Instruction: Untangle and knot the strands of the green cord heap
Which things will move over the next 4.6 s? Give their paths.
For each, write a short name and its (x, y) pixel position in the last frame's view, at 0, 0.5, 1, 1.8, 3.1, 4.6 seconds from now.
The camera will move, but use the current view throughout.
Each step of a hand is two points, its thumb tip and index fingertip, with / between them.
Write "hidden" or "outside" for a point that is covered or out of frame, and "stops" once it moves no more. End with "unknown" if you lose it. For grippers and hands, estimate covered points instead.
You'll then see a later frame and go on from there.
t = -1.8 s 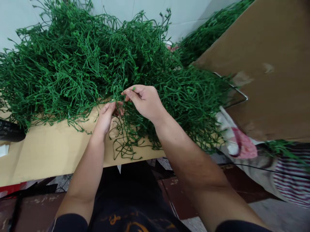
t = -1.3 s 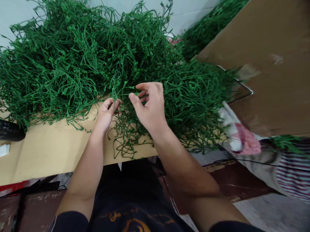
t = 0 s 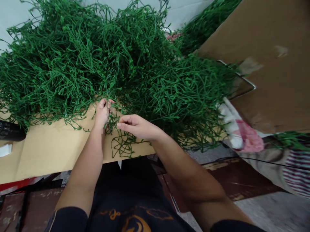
left hand: (113, 99)/(110, 104) (118, 98)/(113, 106) (118, 98)/(114, 105) (115, 101)/(114, 103) (111, 97)/(110, 102) (122, 108)/(115, 113)
right hand: (116, 122)/(126, 127) (120, 104)/(124, 101) (120, 103)/(119, 110) unknown

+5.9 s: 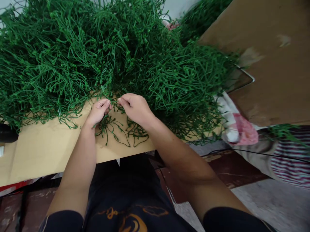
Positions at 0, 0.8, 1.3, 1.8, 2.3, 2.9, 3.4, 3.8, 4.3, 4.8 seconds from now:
small bunch of green strands: (106, 121) (106, 119) (107, 117) (109, 116) (104, 115) (101, 116) (103, 116) (95, 115) (101, 115) (101, 118)
left hand: (113, 98)/(110, 109) (107, 100)/(108, 106) (107, 96)/(107, 101) (107, 95)/(107, 98) (98, 90)/(99, 96) (91, 93)/(92, 97) (96, 92)/(98, 96) (86, 92)/(88, 97) (93, 91)/(94, 95) (95, 90)/(97, 94)

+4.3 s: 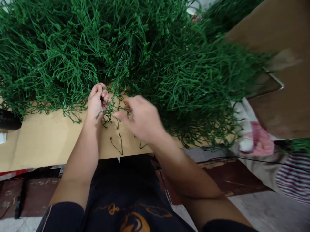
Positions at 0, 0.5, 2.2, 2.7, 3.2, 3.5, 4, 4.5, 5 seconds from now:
small bunch of green strands: (108, 110) (109, 112) (106, 109) (103, 109) (100, 109) (101, 107) (98, 111) (99, 114) (98, 110)
left hand: (102, 82)/(103, 87) (104, 82)/(106, 87) (96, 85)/(97, 86) (95, 85)/(95, 86) (87, 84)/(87, 86) (88, 84)/(90, 82) (85, 85)/(88, 81) (85, 85)/(85, 86) (80, 84)/(79, 86)
right hand: (126, 107)/(126, 107) (113, 116)/(115, 123) (154, 102)/(153, 85) (114, 116)/(113, 121) (114, 156)/(116, 162) unknown

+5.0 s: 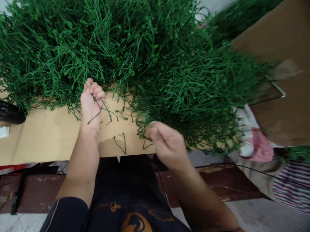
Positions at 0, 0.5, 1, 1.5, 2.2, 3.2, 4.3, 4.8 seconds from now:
small bunch of green strands: (103, 108) (103, 108) (112, 116) (90, 134) hidden hidden hidden hidden
forked green strand: (121, 144) (121, 144) (121, 144) (119, 138) hidden hidden hidden hidden
left hand: (87, 81)/(86, 83) (89, 81)/(91, 82) (125, 84)/(123, 95) (99, 116)/(100, 120) unknown
right hand: (148, 132)/(148, 143) (145, 114)/(146, 98) (122, 118)/(118, 112) (116, 147)/(116, 130) (172, 105)/(173, 101) (218, 52)/(229, 39) (148, 56)/(144, 60) (153, 79)/(152, 73)

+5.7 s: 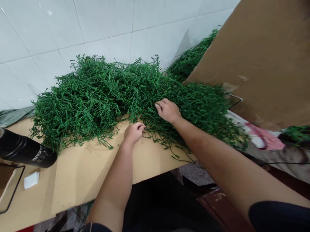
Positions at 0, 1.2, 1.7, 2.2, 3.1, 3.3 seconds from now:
small bunch of green strands: hidden (147, 117) (158, 122) (154, 129) (158, 129) (163, 130)
left hand: (144, 126)/(145, 128) (134, 109)/(146, 115) (135, 90)/(144, 95) (148, 125)/(153, 127) (169, 149)/(172, 156) (173, 147)/(176, 153)
right hand: (156, 105)/(154, 105) (154, 128)/(144, 127) (183, 140)/(172, 141) (163, 158)/(151, 149) (164, 129)/(161, 133) (168, 131)/(163, 134)

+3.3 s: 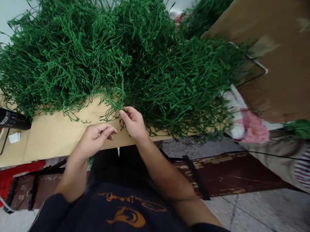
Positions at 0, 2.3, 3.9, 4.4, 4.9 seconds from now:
small bunch of green strands: (116, 108) (123, 111) (122, 110) (129, 115) (106, 107)
left hand: (114, 128)/(118, 132) (118, 107)/(121, 115) (121, 97)/(125, 98) (129, 102)/(134, 103) (107, 100)/(106, 99)
right hand: (118, 110)/(119, 112) (232, 88)/(255, 68) (204, 125)/(206, 114) (134, 116)/(131, 118) (111, 143)/(108, 150)

